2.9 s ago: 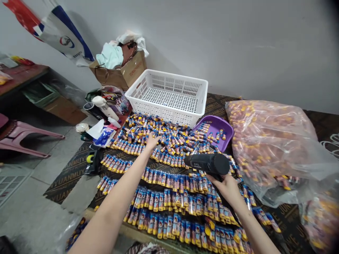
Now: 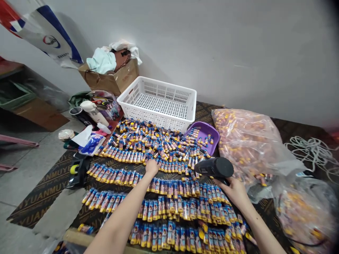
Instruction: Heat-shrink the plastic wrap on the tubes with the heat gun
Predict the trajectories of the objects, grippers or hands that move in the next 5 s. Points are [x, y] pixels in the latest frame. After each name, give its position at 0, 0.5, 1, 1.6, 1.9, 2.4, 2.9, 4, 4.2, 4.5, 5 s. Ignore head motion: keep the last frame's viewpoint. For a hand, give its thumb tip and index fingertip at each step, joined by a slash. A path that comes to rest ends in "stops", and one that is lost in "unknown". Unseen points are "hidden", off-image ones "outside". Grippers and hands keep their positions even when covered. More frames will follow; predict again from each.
black heat gun: [216, 168] [218, 169] [249, 181] [272, 194] [242, 183] [203, 165] [175, 163] [237, 181] [251, 190] [245, 186] [191, 168]
right hand: [216, 179]/[218, 180] [217, 180]/[217, 181] [243, 193]/[241, 190] [265, 201]/[264, 195] [238, 195]/[235, 189] [203, 176]/[202, 175] [174, 176]/[176, 173] [231, 195]/[230, 189] [244, 200]/[242, 193] [237, 196]/[236, 190] [188, 180]/[188, 176]

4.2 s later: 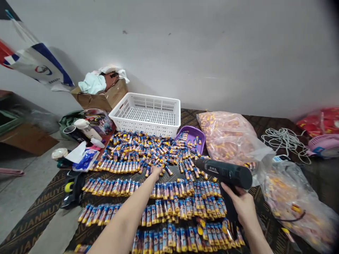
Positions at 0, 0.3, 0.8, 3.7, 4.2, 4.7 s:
black heat gun: [228, 174] [225, 173] [180, 165] hidden hidden [164, 163]
handful of blue and yellow wrapped tubes: hidden hidden hidden [96, 176] [113, 170] hidden
right hand: [223, 184]/[224, 179] [220, 182]/[220, 178] [178, 176]/[178, 173] unknown

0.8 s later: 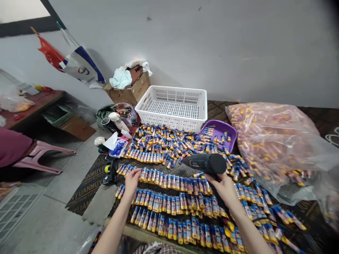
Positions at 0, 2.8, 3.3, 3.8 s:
black heat gun: [208, 164] hidden hidden [190, 159]
handful of blue and yellow wrapped tubes: hidden [129, 164] [141, 160] hidden
left hand: [141, 171]/[141, 169] [126, 167]/[140, 154] [143, 153]/[145, 153] unknown

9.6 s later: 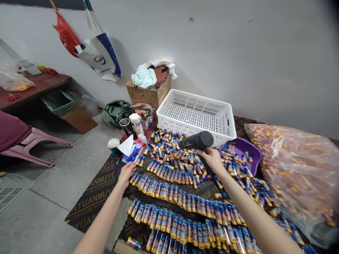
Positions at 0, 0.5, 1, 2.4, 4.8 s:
black heat gun: [199, 142] [190, 149] [156, 154] [162, 156] [173, 167]
left hand: [137, 164]/[137, 163] [123, 189]/[123, 187] [119, 198]/[120, 196] [137, 157]/[139, 156] unknown
right hand: [198, 150]/[198, 149] [191, 159]/[191, 157] [160, 164]/[160, 162] [163, 166]/[163, 163] [178, 180]/[177, 176]

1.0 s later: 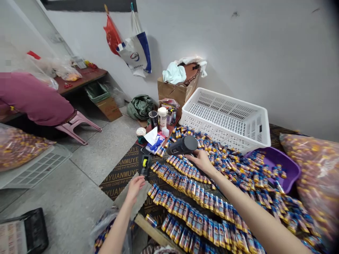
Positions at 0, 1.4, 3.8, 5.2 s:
black heat gun: [184, 146] [188, 148] [201, 160] hidden
left hand: [144, 178]/[144, 177] [161, 147]/[162, 147] unknown
right hand: [187, 155]/[186, 154] [190, 158]/[188, 155] [205, 173]/[204, 170] unknown

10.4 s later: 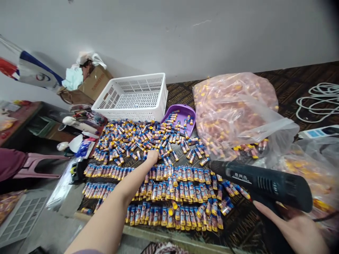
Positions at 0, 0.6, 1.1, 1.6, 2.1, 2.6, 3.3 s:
black heat gun: hidden hidden [223, 167] [198, 156] [233, 177] [277, 205] outside
left hand: [157, 158]/[156, 157] [157, 166]/[158, 161] [151, 156]/[152, 153] [151, 148]/[152, 146] [169, 155]/[175, 154] [164, 158]/[165, 153] [134, 214]/[132, 209]

